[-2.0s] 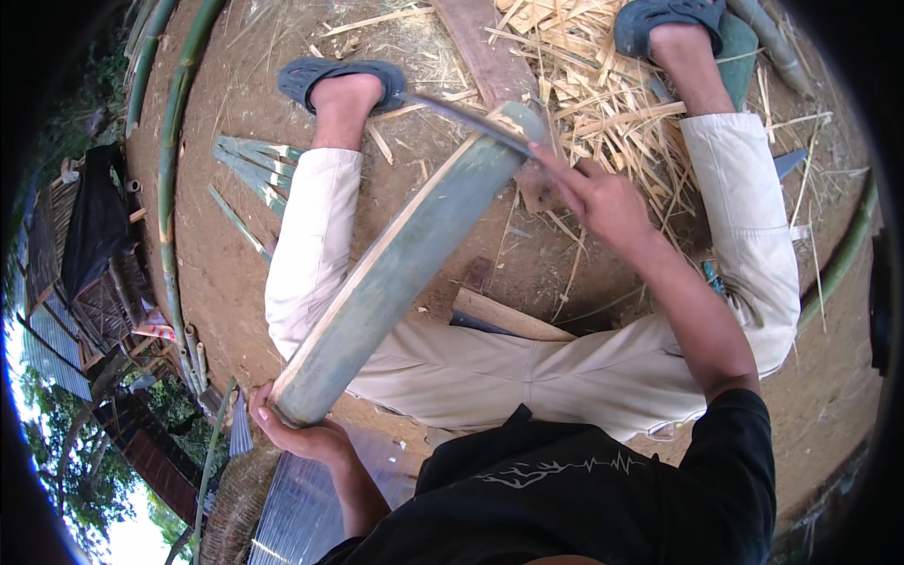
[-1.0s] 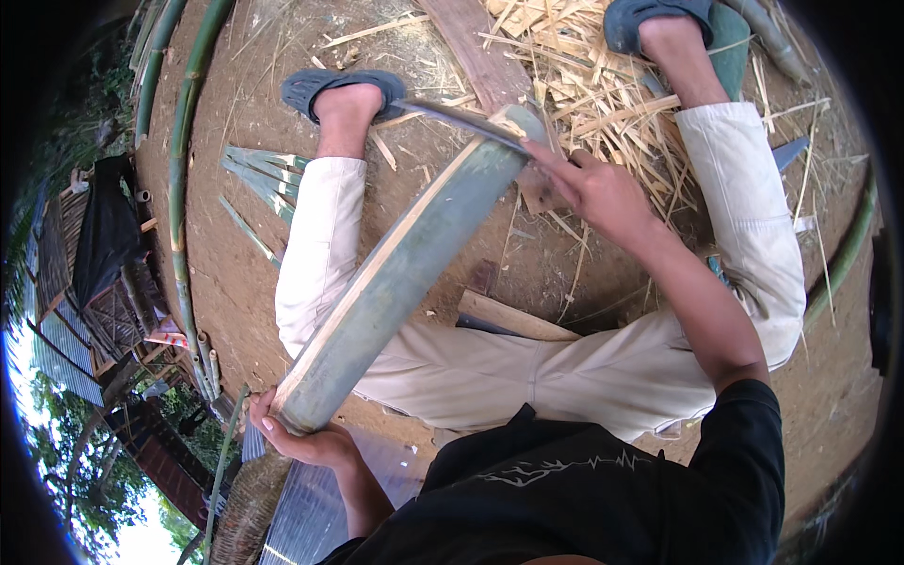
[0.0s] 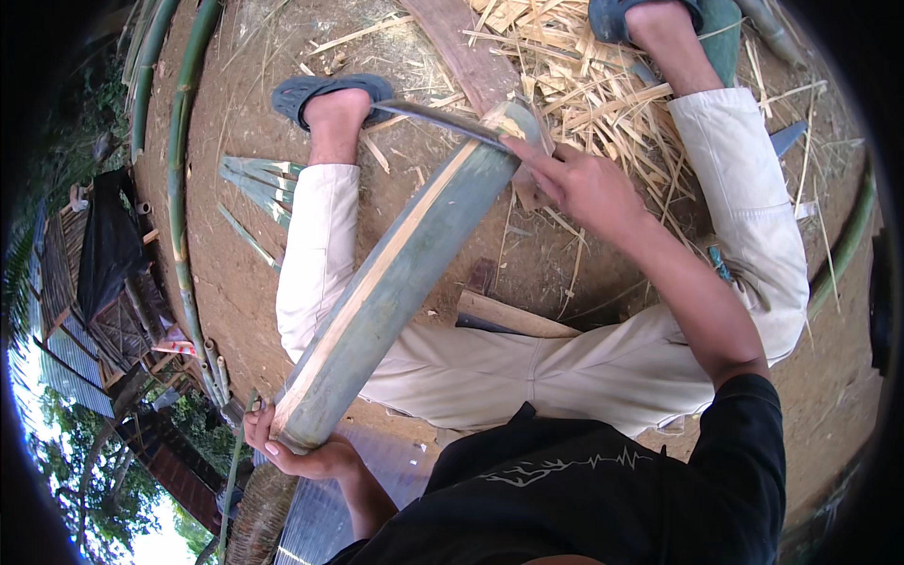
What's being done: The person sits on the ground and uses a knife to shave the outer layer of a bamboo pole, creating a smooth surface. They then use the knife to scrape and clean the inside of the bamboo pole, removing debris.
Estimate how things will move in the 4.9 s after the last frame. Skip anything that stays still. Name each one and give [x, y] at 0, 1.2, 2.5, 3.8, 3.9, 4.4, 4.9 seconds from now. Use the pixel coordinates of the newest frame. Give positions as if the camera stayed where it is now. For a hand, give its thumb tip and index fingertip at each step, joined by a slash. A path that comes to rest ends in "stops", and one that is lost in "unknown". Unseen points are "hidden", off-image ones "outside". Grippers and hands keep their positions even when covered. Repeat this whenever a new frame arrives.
long dark-bladed knife: [483, 136] [505, 127] [495, 133] [524, 116] [482, 147] [457, 174] [455, 170]
left hand: [265, 450]/[264, 410] [258, 434]/[268, 401] [259, 411]/[271, 385] [264, 407]/[274, 382] [267, 404]/[272, 384] [267, 401]/[269, 387] [269, 400]/[279, 391]
right hand: [536, 177]/[507, 140] [548, 171]/[523, 134] [543, 184]/[511, 145] [555, 156]/[535, 120] [542, 187]/[511, 152] [526, 202]/[488, 169] [526, 191]/[497, 154]

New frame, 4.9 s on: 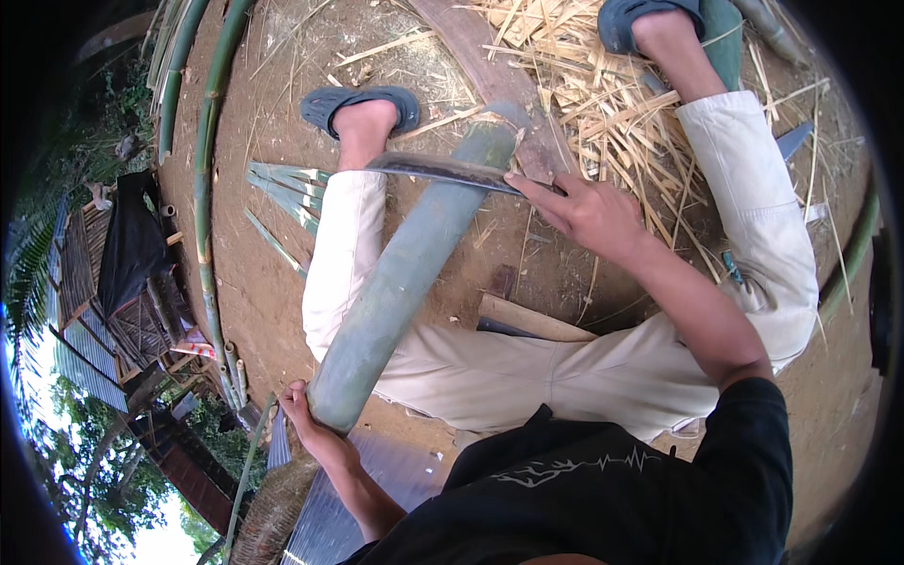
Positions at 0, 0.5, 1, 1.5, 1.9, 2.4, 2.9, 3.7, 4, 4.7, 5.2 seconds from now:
thick green bamboo tube: [408, 266] [411, 266] [405, 265] [396, 265] [398, 268] [398, 268] [379, 286] [344, 395] [408, 343] [430, 285] [426, 277]
long dark-bladed knife: [480, 179] [487, 172] [508, 148] [506, 140] [532, 145] [497, 167] [470, 151] [591, 106] [591, 140] [561, 137] [570, 131]
left hand: [290, 394]/[301, 385] [295, 393]/[307, 385] [287, 395]/[298, 385] [278, 397]/[298, 384] [279, 396]/[302, 384] [288, 400]/[300, 389] [301, 412]/[303, 391] [360, 428]/[314, 390] [380, 466]/[359, 423] [328, 443]/[318, 413] [320, 431]/[311, 405]
right hand: [546, 201]/[519, 165] [542, 206]/[514, 174] [556, 184]/[535, 151] [548, 185]/[527, 150] [562, 179]/[547, 144] [555, 196]/[533, 162] [541, 179]/[519, 151] [610, 141]/[607, 119] [607, 173]/[597, 140] [593, 189]/[572, 147] [600, 169]/[581, 128]

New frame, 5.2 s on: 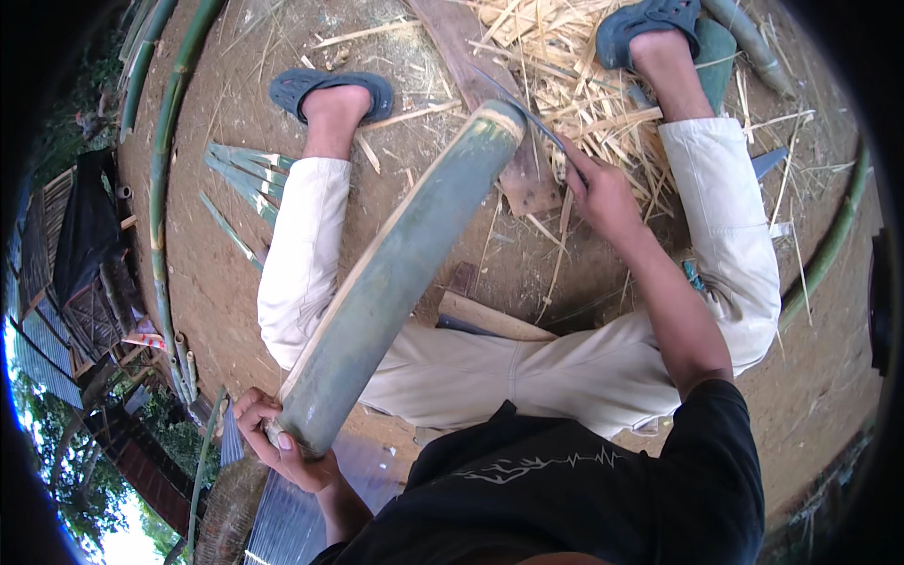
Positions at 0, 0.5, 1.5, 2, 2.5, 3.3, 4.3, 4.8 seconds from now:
thick green bamboo tube: [391, 273] [410, 283] [403, 285] [377, 266] [367, 259] [380, 254] stops
long dark-bladed knife: [544, 131] [531, 136] [532, 121] [541, 126] [491, 150] [493, 138] [500, 130] [499, 132]
left hand: [287, 435]/[275, 408] [338, 468]/[308, 448] [329, 460]/[301, 439] [255, 406]/[258, 384] [244, 401]/[246, 382] [252, 399]/[252, 380] [268, 424]/[254, 395] [272, 422]/[257, 395]
right hand: [570, 170]/[555, 129] [566, 189]/[544, 146] [571, 167]/[548, 132] [567, 164]/[557, 132] [540, 188]/[523, 151] [543, 186]/[522, 145] [549, 178]/[525, 137] [548, 178]/[528, 137]

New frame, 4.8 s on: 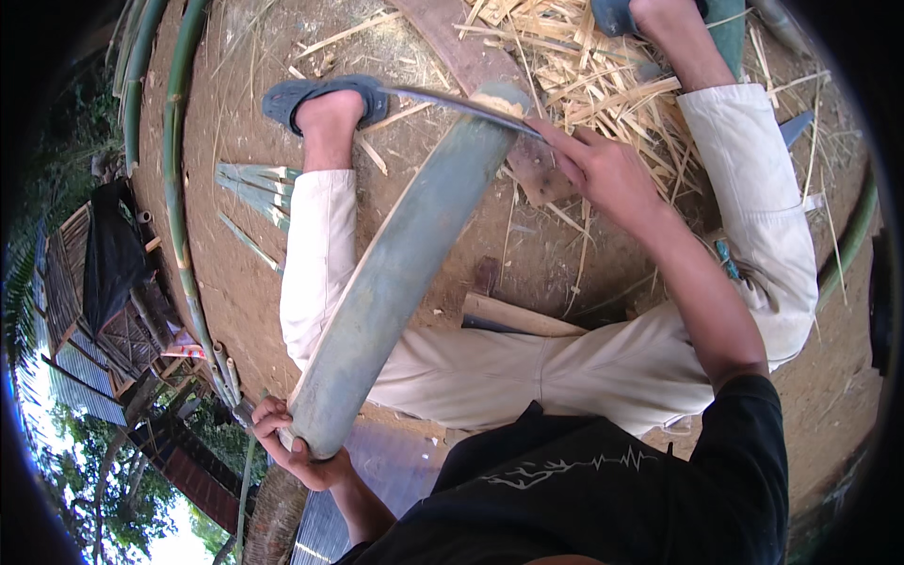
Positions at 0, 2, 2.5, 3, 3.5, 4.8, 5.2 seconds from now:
thick green bamboo tube: [395, 266] [299, 476] [314, 476] [133, 271] [135, 215] [192, 371] [193, 378]
long dark-bladed knife: [501, 121] [593, 102] [594, 105] [571, 104] [574, 94] [152, 488] [178, 438]
left hand: [298, 442]/[283, 417] [299, 469]/[246, 454] [274, 444]/[239, 457] unknown
right hand: [561, 166]/[533, 124] [605, 133]/[605, 99] [608, 139]/[607, 101] [597, 149]/[602, 112] [593, 133]/[591, 109] [343, 520]/[190, 543] [395, 490]/[219, 479]

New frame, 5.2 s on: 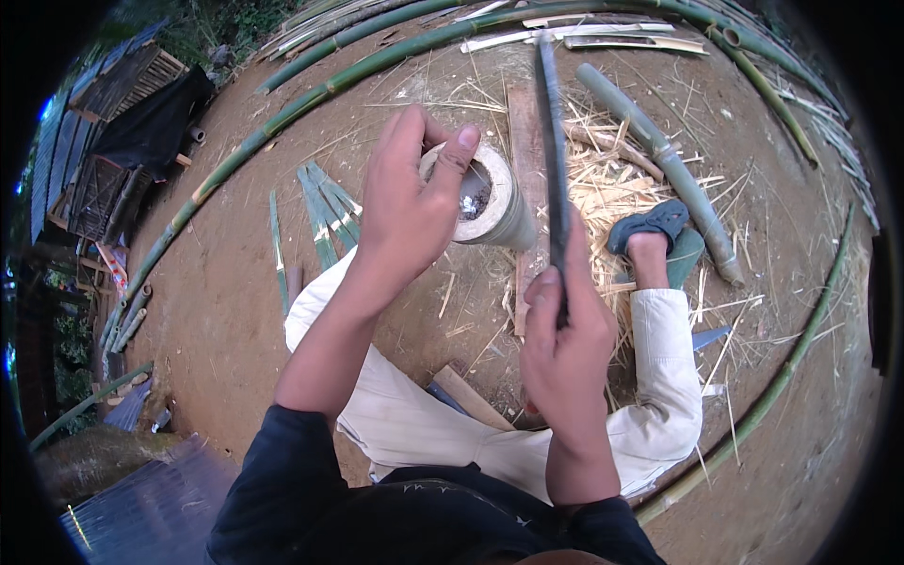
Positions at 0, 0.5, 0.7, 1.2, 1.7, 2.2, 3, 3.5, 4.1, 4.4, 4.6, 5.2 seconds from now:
thick green bamboo tube: [487, 201] [496, 209] [497, 206] [487, 205] [491, 214] [479, 254] [500, 243] [521, 231] [508, 236] [495, 240] [504, 239] [489, 243]
long dark-bladed knife: [557, 198] [579, 199] [549, 189] [579, 195] [562, 208] [558, 230] [574, 227] [630, 226] [607, 234] [577, 231] [565, 227] [588, 238]
left hand: [474, 135]/[441, 154] [494, 145]/[462, 161] [497, 146]/[465, 161] [483, 141]/[451, 160] [511, 159]/[487, 158] [480, 169]/[458, 186] [514, 168]/[488, 188] [537, 155]/[505, 176] [520, 156]/[489, 181] [507, 168]/[476, 187] [524, 169]/[492, 189] [512, 171]/[481, 191]
right hand: [553, 276]/[573, 208] [559, 280]/[591, 198] [550, 271]/[571, 199] [565, 270]/[587, 210] [517, 269]/[564, 212] [546, 316]/[570, 242] [559, 312]/[594, 237] [586, 310]/[620, 234] [584, 314]/[608, 241] [571, 311]/[588, 246] [567, 311]/[584, 240] [560, 306]/[582, 230]

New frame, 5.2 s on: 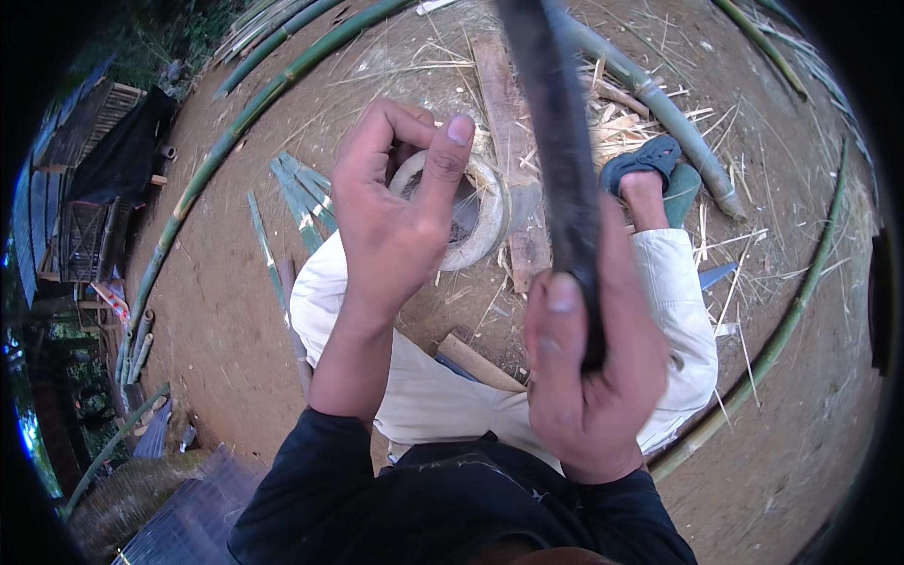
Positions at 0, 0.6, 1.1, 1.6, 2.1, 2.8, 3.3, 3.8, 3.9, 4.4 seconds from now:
thick green bamboo tube: [460, 209] [448, 212] [455, 211] [448, 215] [445, 215] [464, 172] [457, 178] [452, 190] stops
long dark-bladed knife: [571, 191] [514, 197] [532, 190] [503, 176] [544, 182] [562, 153] [537, 158] [541, 166] [517, 158] [572, 173]
left hand: [473, 125]/[442, 153] [443, 134]/[420, 161] [461, 128]/[434, 153] [451, 133]/[422, 160] [429, 138]/[409, 163] [418, 147]/[421, 109] [420, 158]/[427, 121] [421, 166]/[432, 131] [418, 168]/[431, 134] [413, 163]/[426, 132]
right hand: [548, 273]/[563, 181] [534, 262]/[534, 197] [542, 279]/[551, 187] [523, 270]/[528, 197] [548, 265]/[560, 203] [536, 208]/[572, 145] [556, 263]/[575, 166] [545, 256]/[563, 158] [543, 258]/[553, 167] [578, 269]/[587, 181]

